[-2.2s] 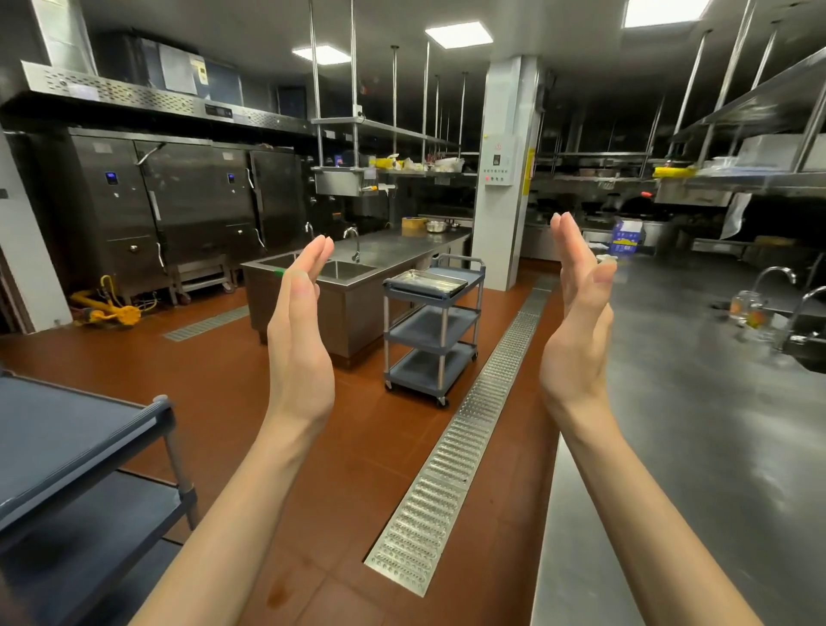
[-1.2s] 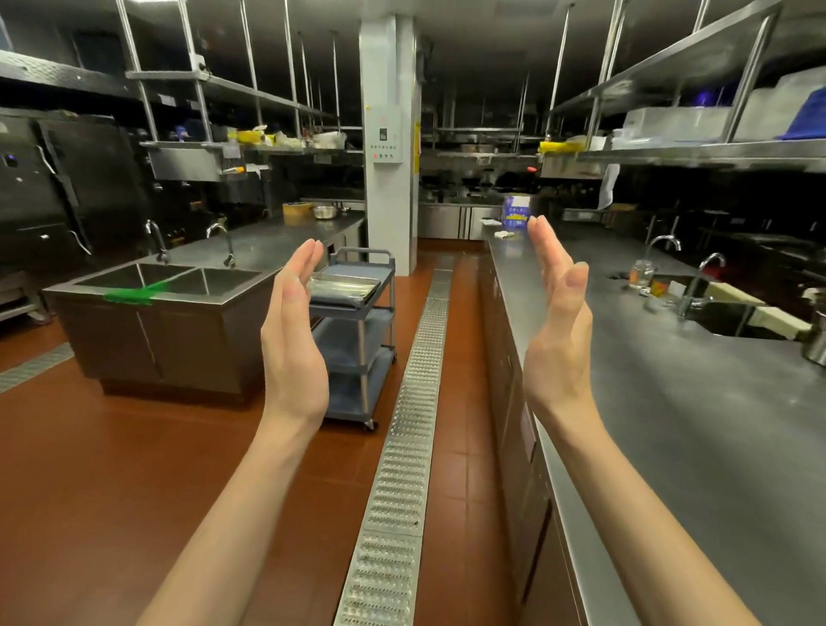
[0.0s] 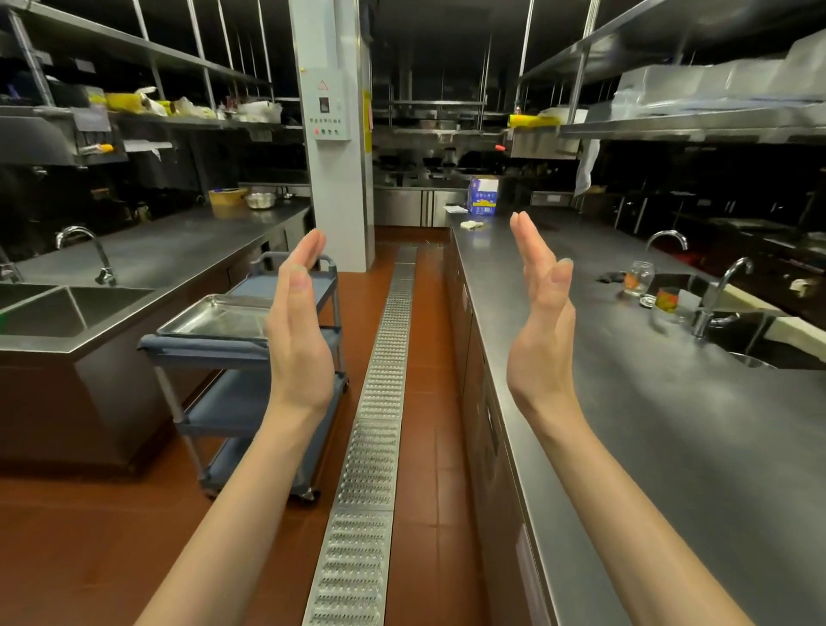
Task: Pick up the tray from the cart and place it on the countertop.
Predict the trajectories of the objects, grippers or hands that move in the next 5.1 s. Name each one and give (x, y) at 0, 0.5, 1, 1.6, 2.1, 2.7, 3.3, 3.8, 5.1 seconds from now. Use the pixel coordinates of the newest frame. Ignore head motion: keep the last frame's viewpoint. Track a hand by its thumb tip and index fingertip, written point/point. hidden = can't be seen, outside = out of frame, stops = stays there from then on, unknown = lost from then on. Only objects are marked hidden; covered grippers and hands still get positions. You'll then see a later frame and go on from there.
left hand: (298, 272)/(314, 235) (333, 212)/(342, 193) (369, 198)/(374, 186) (388, 184)/(389, 174) (371, 171)/(373, 162) (334, 173)/(331, 166) (299, 177)/(287, 173) (275, 191)/(259, 188) (233, 308)/(222, 316)
right hand: (561, 258)/(514, 218) (476, 193)/(460, 179) (467, 188)/(457, 179) (462, 176)/(454, 170) (435, 164)/(427, 157) (384, 161)/(374, 157) (331, 169)/(314, 164) (294, 184)/(277, 179) (266, 288)/(261, 288)

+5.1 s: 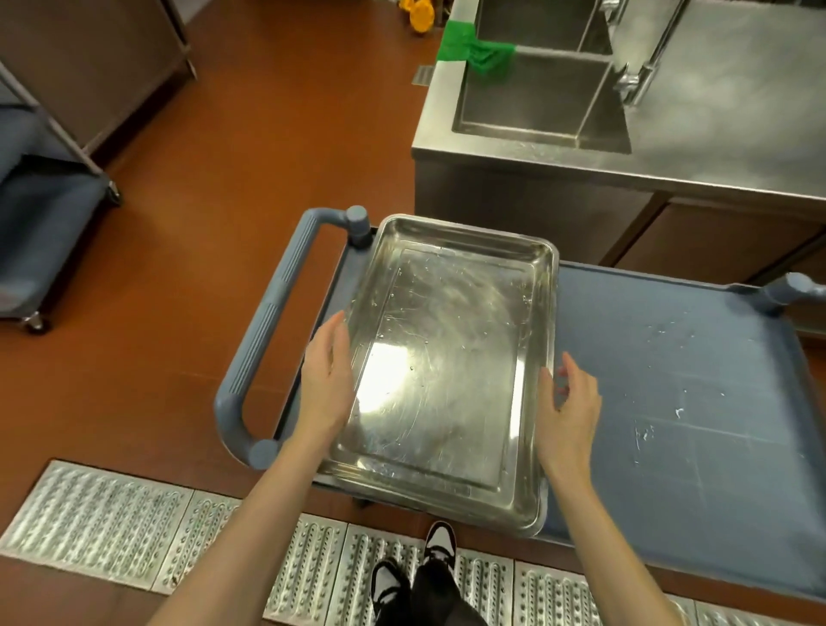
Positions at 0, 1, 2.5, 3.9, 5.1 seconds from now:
stainless steel tray: (445, 365) (438, 365) (550, 371) hidden hidden
left hand: (344, 329)/(345, 311) (329, 364)/(323, 363) (410, 334)/(403, 342) outside unknown
right hand: (547, 373)/(562, 355) (541, 396)/(548, 417) (713, 438)/(706, 496) unknown

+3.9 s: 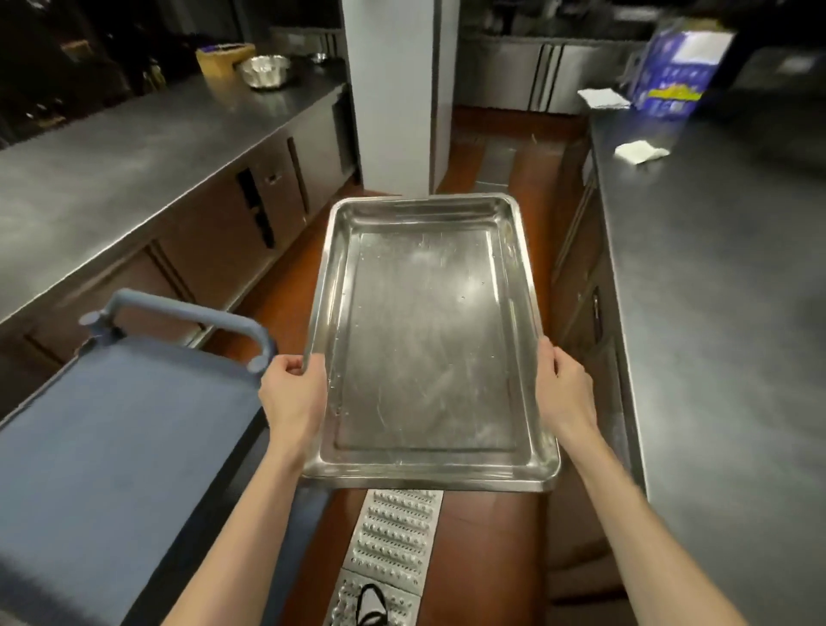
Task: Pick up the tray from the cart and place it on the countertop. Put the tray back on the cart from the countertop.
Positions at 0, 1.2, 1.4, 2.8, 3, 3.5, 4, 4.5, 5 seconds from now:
stainless steel tray: (427, 338) (816, 456) outside outside outside outside outside outside outside
left hand: (315, 359)/(317, 363) (684, 356)/(675, 367) (764, 386)/(744, 400) (803, 529)/(794, 531) (796, 530)/(789, 532) (785, 529)/(781, 530) (805, 528)/(801, 519) outside outside
right hand: (547, 337)/(531, 376) outside outside outside outside outside outside outside unknown

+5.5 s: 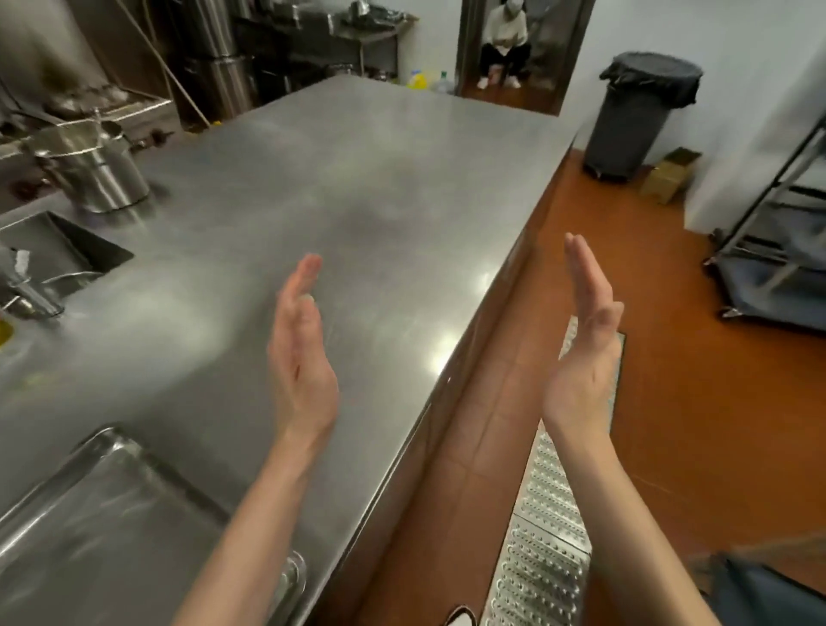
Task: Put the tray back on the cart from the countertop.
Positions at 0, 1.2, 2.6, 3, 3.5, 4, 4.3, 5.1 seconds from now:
left hand: (305, 299)/(310, 260) outside outside outside outside outside outside outside
right hand: (619, 300)/(576, 247) outside outside outside outside outside outside outside

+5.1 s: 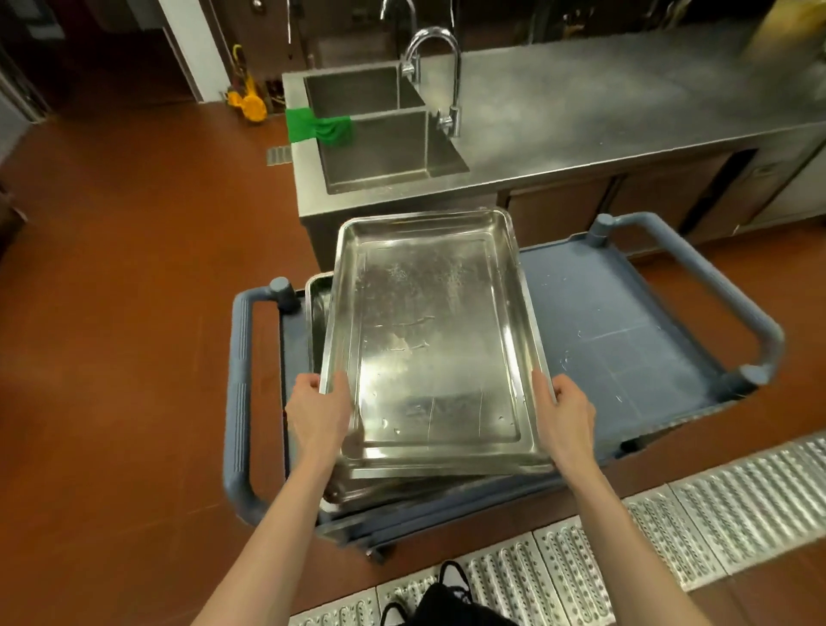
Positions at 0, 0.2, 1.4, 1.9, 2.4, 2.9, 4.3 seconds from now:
stainless steel tray: (432, 338) (458, 338) outside outside outside outside hidden
left hand: (336, 372)/(327, 381) (356, 365)/(351, 367) (776, 463)/(766, 468) outside outside outside outside
right hand: (539, 374)/(545, 406) (567, 391)/(571, 426) outside outside outside outside unknown

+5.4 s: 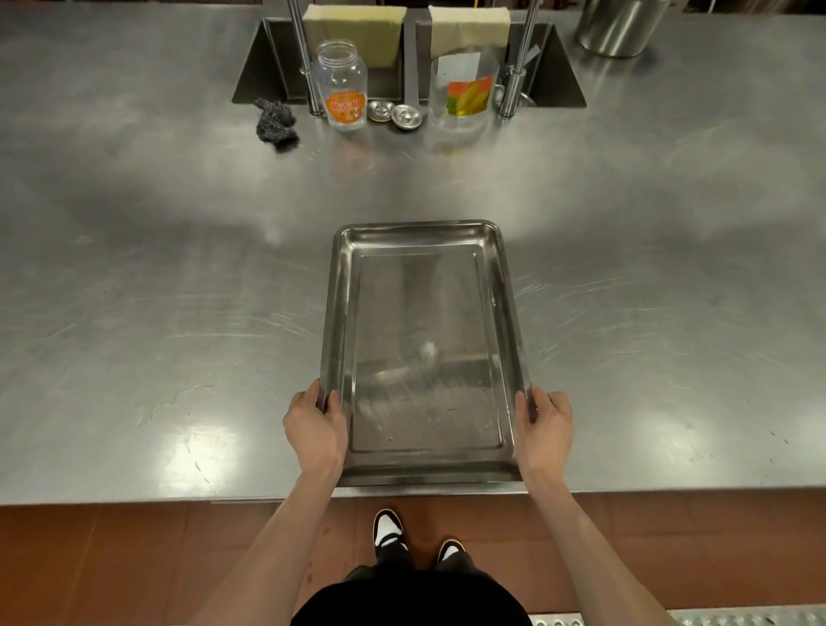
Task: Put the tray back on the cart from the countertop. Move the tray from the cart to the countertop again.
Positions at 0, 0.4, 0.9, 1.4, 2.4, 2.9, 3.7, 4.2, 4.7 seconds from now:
left hand: (328, 396)/(328, 403) (328, 397)/(329, 402) (330, 401)/(326, 409) (313, 349)/(304, 335) (798, 269)/(800, 231) outside unknown
right hand: (526, 398)/(526, 403) (520, 400)/(525, 396) (520, 405)/(524, 397) (545, 372)/(551, 363) outside unknown

